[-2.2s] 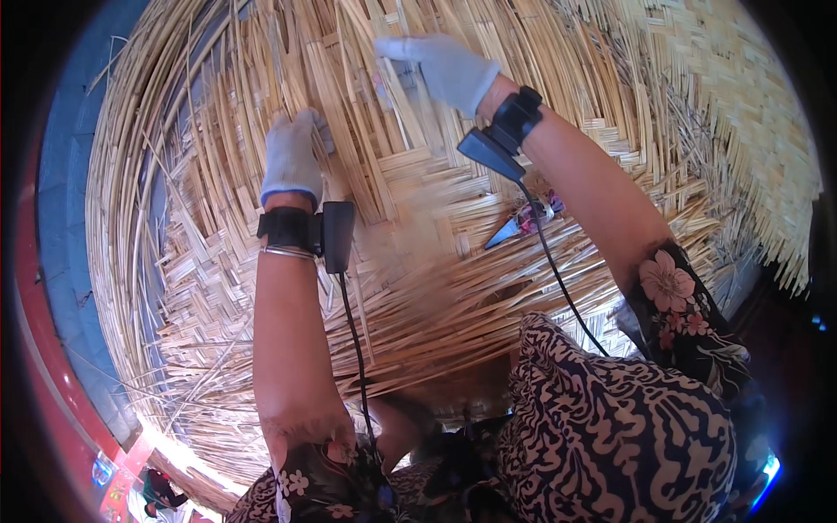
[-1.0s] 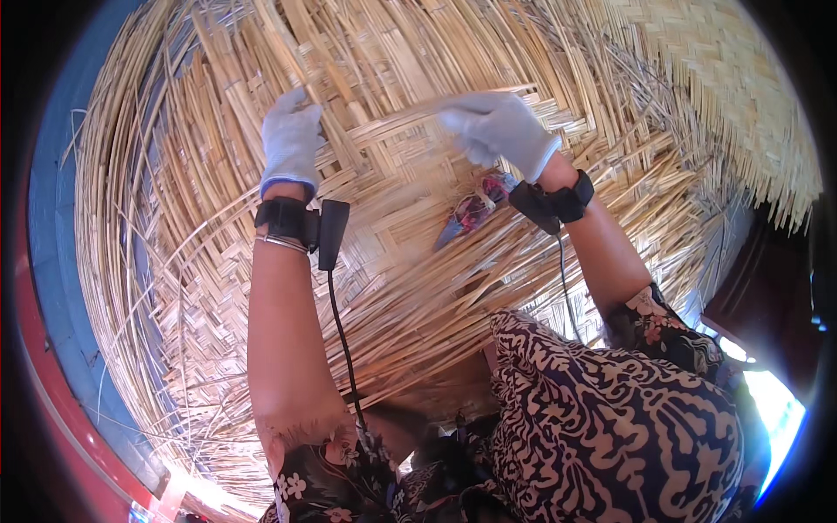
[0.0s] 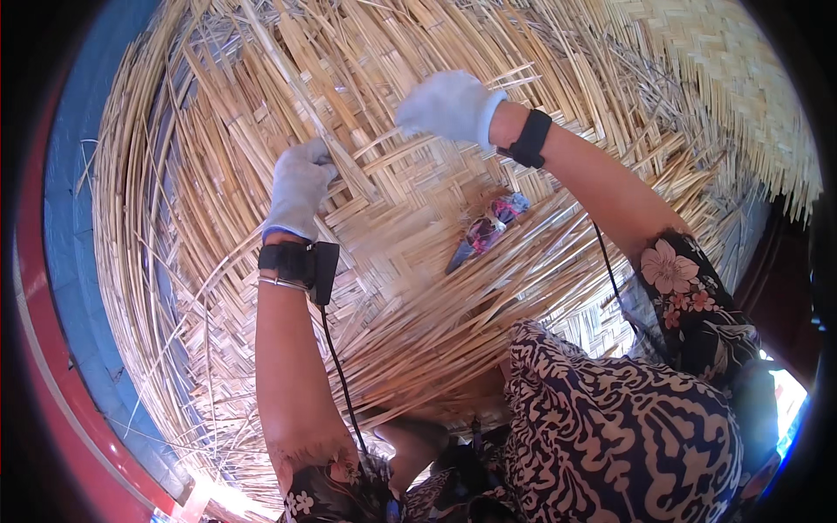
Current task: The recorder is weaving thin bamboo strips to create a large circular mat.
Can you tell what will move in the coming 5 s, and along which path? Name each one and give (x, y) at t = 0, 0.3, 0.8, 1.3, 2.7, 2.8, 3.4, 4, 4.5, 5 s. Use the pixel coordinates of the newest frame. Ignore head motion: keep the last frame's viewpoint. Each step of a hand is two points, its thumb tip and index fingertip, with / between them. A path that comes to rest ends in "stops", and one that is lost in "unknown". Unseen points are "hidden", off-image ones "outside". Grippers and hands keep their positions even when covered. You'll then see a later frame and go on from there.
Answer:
long flat bamboo strip: (377, 144) (372, 136) (363, 138) (370, 154) (365, 148) (367, 147) (362, 165) hidden hidden hidden
left hand: (329, 171)/(335, 156) (329, 165)/(332, 155) (330, 168)/(327, 159) (337, 185)/(331, 172) (328, 168)/(326, 161) (330, 170)/(328, 159) (333, 187)/(330, 179) (397, 138)/(379, 135) (362, 127)/(354, 138) (353, 122)/(350, 129)
right hand: (412, 120)/(409, 120) (403, 121)/(409, 117) (386, 133)/(390, 118) (404, 150)/(398, 135) (395, 153)/(401, 133) (395, 150)/(397, 130) (392, 153)/(396, 141) (391, 103)/(391, 87) (378, 120)/(402, 104) (370, 116)/(382, 109)

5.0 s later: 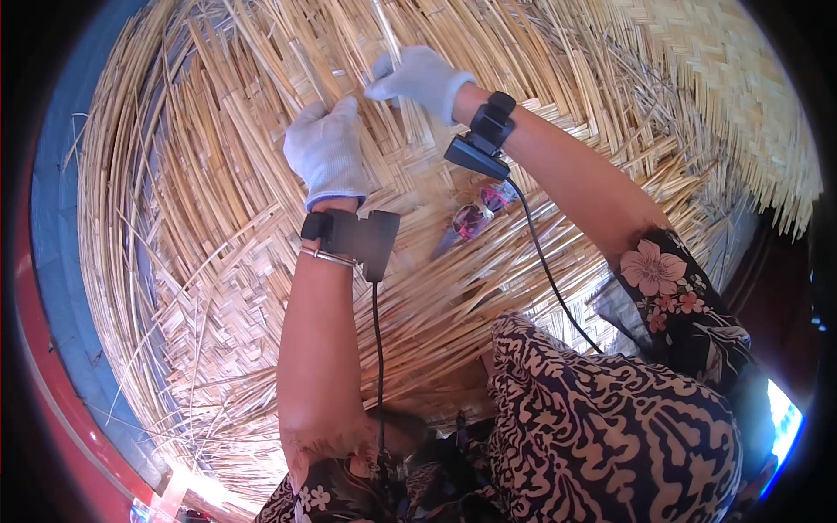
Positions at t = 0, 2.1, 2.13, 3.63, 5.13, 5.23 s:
left hand: (347, 100)/(344, 107) (311, 127)/(296, 129) (309, 127)/(293, 129) (437, 78)/(430, 85) (555, 82)/(529, 79) (546, 71)/(522, 71)
right hand: (364, 95)/(377, 89) (470, 105)/(478, 99) (475, 105)/(484, 98) (450, 80)/(464, 63) (534, 35)/(521, 24) (524, 51)/(519, 37)

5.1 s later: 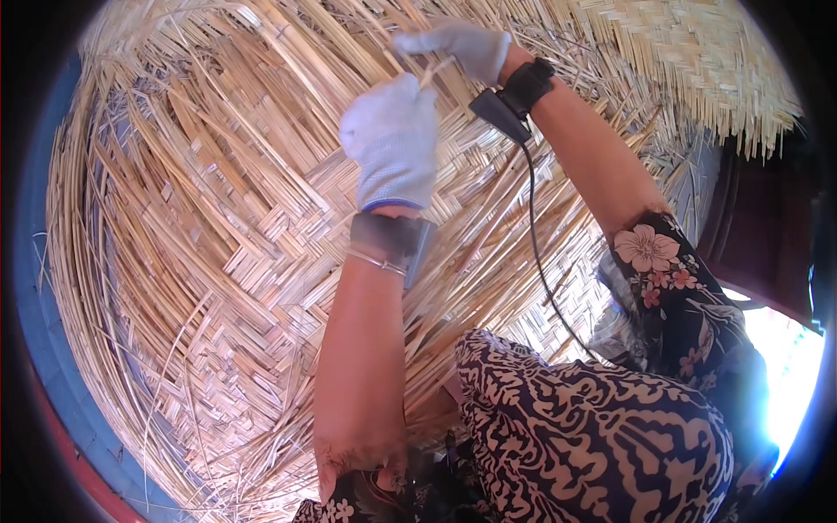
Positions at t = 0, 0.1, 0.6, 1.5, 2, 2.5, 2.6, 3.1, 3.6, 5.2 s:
knife with colorful cloth-wrapped handle: (392, 261) (392, 261) (392, 261) (392, 261) (392, 261) (392, 261) (392, 261) (378, 260) (516, 158) hidden
long thin bamboo strip: hidden hidden hidden hidden hidden hidden hidden (183, 387) (199, 366) hidden
left hand: (436, 94)/(410, 99) (422, 86)/(400, 94) (383, 87)/(381, 90) (254, 230)/(255, 204) (269, 207)/(261, 205) (330, 241)/(296, 208) (225, 329)/(200, 292) unknown
right hand: (405, 48)/(393, 38) (402, 68)/(397, 53) (398, 82)/(392, 61) (398, 75)/(418, 61) (404, 68)/(402, 38) (361, 131)/(364, 113) (356, 123)/(360, 89) (393, 265)/(380, 257) (502, 122)/(483, 130) unknown

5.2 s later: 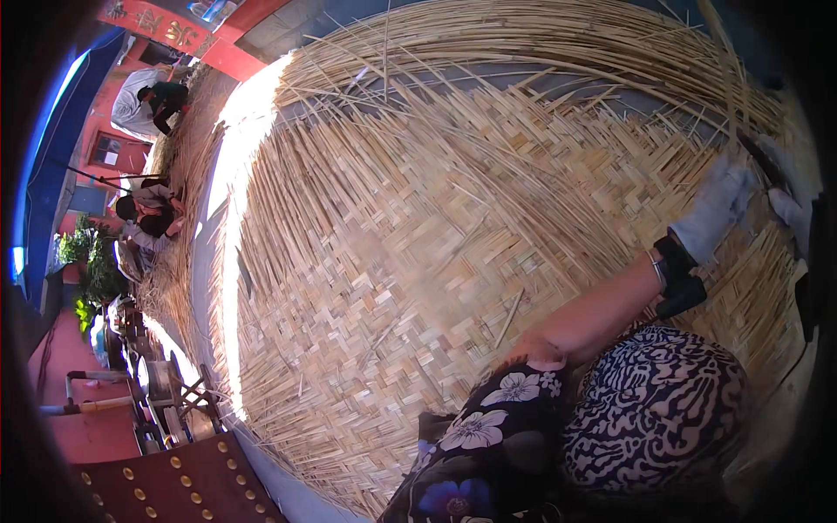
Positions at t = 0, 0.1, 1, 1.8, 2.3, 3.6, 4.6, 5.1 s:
knife with colorful cloth-wrapped handle: (774, 177) (746, 167) (759, 190) (702, 289) (667, 329) (665, 339) stops
long thin bamboo strip: (732, 92) (640, 95) (700, 131) (658, 165) hidden hidden hidden hidden
short split bamboo strip: hidden hidden hidden hidden hidden (656, 178) (664, 182) (677, 182)
left hand: (732, 165)/(741, 176) (667, 141)/(680, 154) (713, 186)/(713, 197) (699, 175)/(699, 192) (685, 127)/(662, 92) (681, 207)/(675, 211) (686, 215)/(682, 209) (686, 210)/(687, 191)
right hand: (776, 192)/(768, 145) (751, 170)/(737, 132) (742, 195)/(729, 169) (736, 197)/(719, 173) (674, 325)/(672, 320) (682, 229)/(682, 226) (689, 240)/(689, 233) (686, 237)/(688, 238)

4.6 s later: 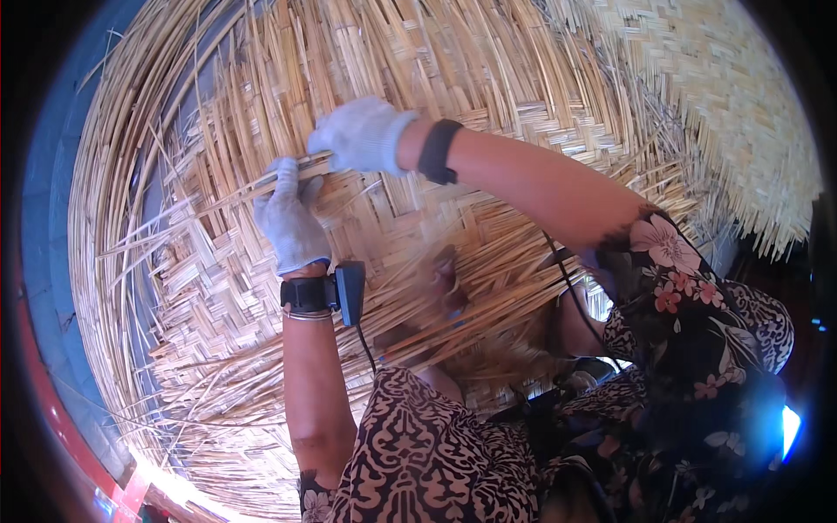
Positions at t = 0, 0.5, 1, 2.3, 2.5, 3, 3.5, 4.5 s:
short split bamboo strip: (229, 200) (239, 162) hidden (216, 196) (202, 232) (190, 152) (191, 179) (196, 229)
left hand: (289, 163)/(283, 160) (281, 161)/(264, 134) (301, 129)/(297, 125) (249, 191)/(246, 182) (230, 193)/(233, 188) (216, 173)/(222, 165) (259, 153)/(259, 146) (186, 226)/(181, 214)
right hand: (334, 159)/(327, 149) (326, 165)/(333, 154) (337, 121)/(364, 117) (344, 144)/(339, 144) (343, 142)/(340, 140) (261, 188)/(273, 173) (272, 161)/(290, 155) (289, 173)/(286, 165)

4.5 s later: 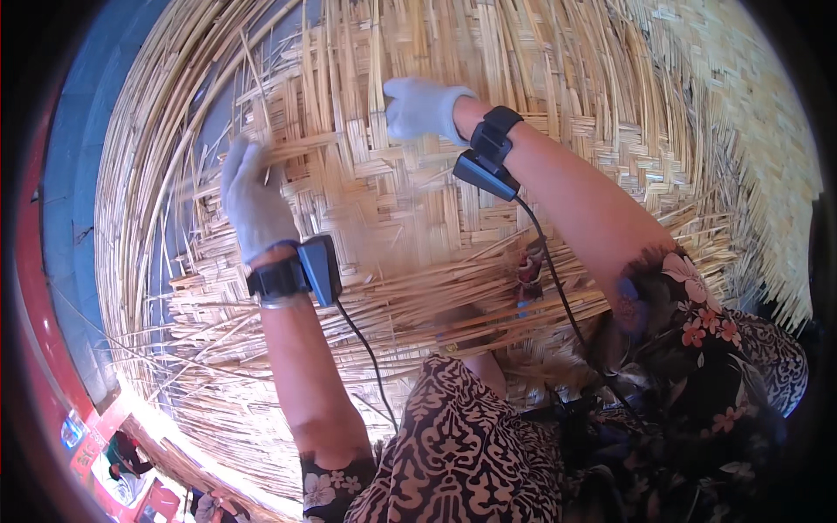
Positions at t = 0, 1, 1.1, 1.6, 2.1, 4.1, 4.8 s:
short split bamboo strip: (268, 157) (222, 146) (220, 199) (199, 179) hidden hidden hidden
left hand: (258, 151)/(254, 137) (292, 131)/(285, 121) (282, 152)/(274, 143) (251, 165)/(247, 152) (266, 124)/(263, 119) (410, 100)/(396, 98) (337, 116)/(327, 104)
right hand: (383, 126)/(381, 116) (393, 112)/(394, 112) (384, 120)/(387, 117) (276, 158)/(285, 144) (289, 127)/(313, 126) (572, 218)/(575, 207) (590, 229)/(592, 219)

